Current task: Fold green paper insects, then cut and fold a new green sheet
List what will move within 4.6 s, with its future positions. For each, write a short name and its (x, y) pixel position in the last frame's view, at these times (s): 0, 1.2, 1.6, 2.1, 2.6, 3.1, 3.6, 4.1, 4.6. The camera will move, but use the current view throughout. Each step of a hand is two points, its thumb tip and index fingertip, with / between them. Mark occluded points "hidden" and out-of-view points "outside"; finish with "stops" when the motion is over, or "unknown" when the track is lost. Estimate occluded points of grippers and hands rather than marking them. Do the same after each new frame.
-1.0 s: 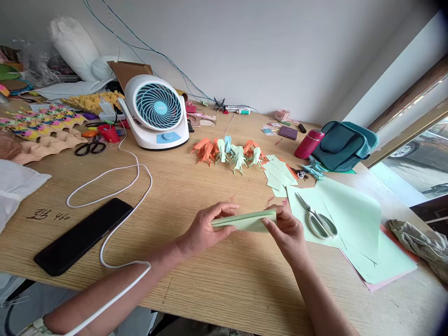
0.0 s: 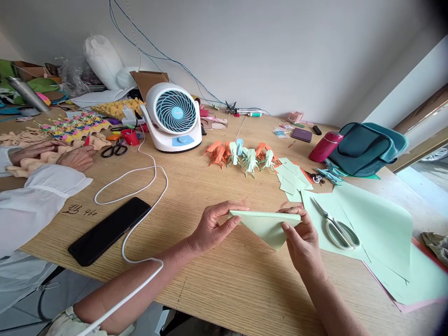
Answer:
folded light green paper sheet: (267, 226) (268, 230) (276, 219) (264, 232) (268, 223) (265, 230) (268, 237) (269, 242) (268, 231)
left hand: (240, 219)/(248, 211) (274, 202)/(272, 200) (296, 194)/(292, 195) (285, 190)/(283, 190) (285, 191)/(286, 194) (290, 190)/(286, 196) (290, 190)/(290, 196) (290, 190)/(295, 195) (293, 190)/(288, 198)
right hand: (283, 222)/(287, 215) (284, 227)/(280, 220) (286, 206)/(281, 208) (277, 204)/(272, 208) (279, 205)/(277, 210) (277, 207)/(276, 213) (284, 203)/(279, 216) stops

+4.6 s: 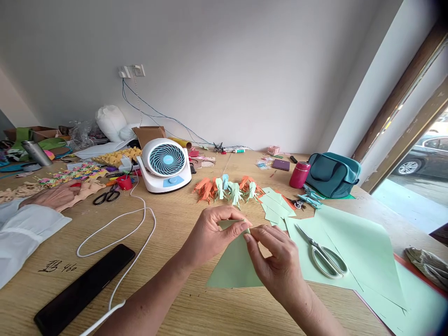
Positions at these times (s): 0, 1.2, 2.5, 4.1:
folded light green paper sheet: (235, 263) (255, 234) (287, 259) (280, 248)
left hand: (250, 223)/(250, 230) (243, 226)/(244, 227) (265, 247)/(266, 245) (259, 237)/(261, 237)
right hand: (248, 237)/(247, 247) (259, 232)/(256, 223) (320, 207)/(312, 203) (318, 208)/(311, 206)

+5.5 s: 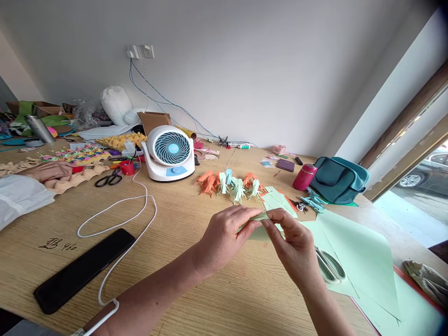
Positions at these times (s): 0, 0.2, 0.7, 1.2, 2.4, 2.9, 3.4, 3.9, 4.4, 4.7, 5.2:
folded light green paper sheet: (260, 229) (260, 233) (260, 236) (260, 234) (262, 238) stops
left hand: (258, 222)/(264, 213) (258, 222)/(265, 214) (258, 223)/(264, 218) (258, 224)/(264, 220) (257, 221)/(260, 221) (256, 222)/(259, 223) (254, 222)/(256, 223) stops
right hand: (265, 222)/(262, 222) (264, 223)/(263, 222) (264, 221)/(267, 214) (264, 222)/(264, 220) (264, 219)/(263, 219) (262, 220)/(261, 223) stops

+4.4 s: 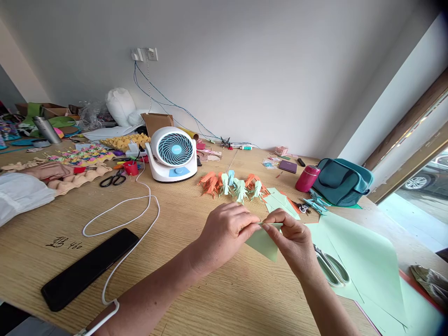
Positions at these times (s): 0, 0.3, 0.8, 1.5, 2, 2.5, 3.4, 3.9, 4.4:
folded light green paper sheet: (263, 242) (263, 242) (264, 240) (263, 242) (268, 228) (264, 228) (260, 235) (259, 241) (259, 245)
left hand: (259, 225)/(259, 226) (258, 224)/(258, 226) (258, 223)/(257, 226) (260, 229)/(257, 231) (249, 213)/(252, 207) (253, 216)/(255, 213) (260, 226)/(258, 221) stops
right hand: (264, 224)/(264, 227) (263, 225)/(263, 227) (265, 225)/(265, 228) (266, 229)/(264, 231) (282, 219)/(282, 225) (279, 220)/(279, 226) (268, 229)/(267, 234) (265, 231)/(263, 236) (267, 230)/(265, 238)

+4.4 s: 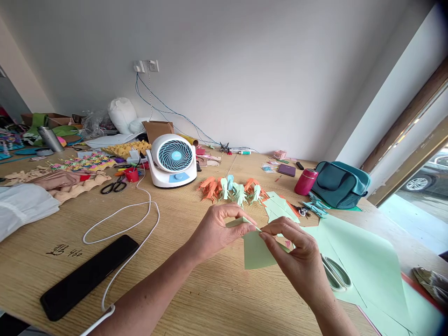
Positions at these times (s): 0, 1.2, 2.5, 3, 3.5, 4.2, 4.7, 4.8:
folded light green paper sheet: (257, 248) (256, 257) (239, 226) (235, 231) (236, 265) (239, 262) stops
left hand: (256, 226)/(255, 227) (259, 228)/(257, 234) (227, 191)/(222, 196) (226, 192)/(226, 198) (246, 224)/(243, 226) (250, 268)/(251, 249) (247, 271)/(248, 250) (248, 265)/(248, 250)
right hand: (264, 233)/(263, 241) (260, 235)/(259, 242) (266, 229)/(262, 236) (260, 229)/(264, 242) (264, 255)/(270, 270) (255, 288)/(243, 279) (257, 286)/(247, 288) (256, 287)/(246, 288)

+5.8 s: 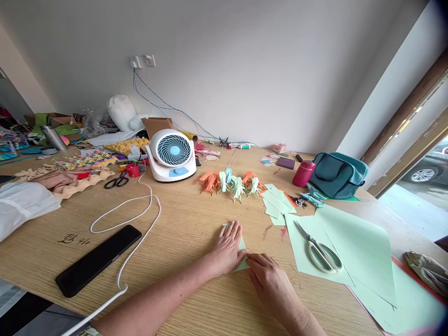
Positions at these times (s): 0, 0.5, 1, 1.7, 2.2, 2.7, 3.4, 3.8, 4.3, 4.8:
left hand: (247, 250)/(243, 228) (247, 250)/(243, 228) (248, 244)/(243, 225) (245, 240)/(242, 224) (244, 237)/(244, 222) (243, 232)/(243, 218) (240, 229)/(240, 217) (245, 254)/(244, 235) (246, 254)/(245, 233) (235, 237)/(235, 225)
right hand: (251, 268)/(244, 270) (252, 273)/(243, 274) (251, 275)/(243, 273) (252, 275)/(243, 274) (251, 275)/(246, 277) (251, 275)/(247, 279) (248, 290)/(241, 266) (243, 307)/(237, 270) (243, 318)/(236, 270) (258, 266)/(253, 255)

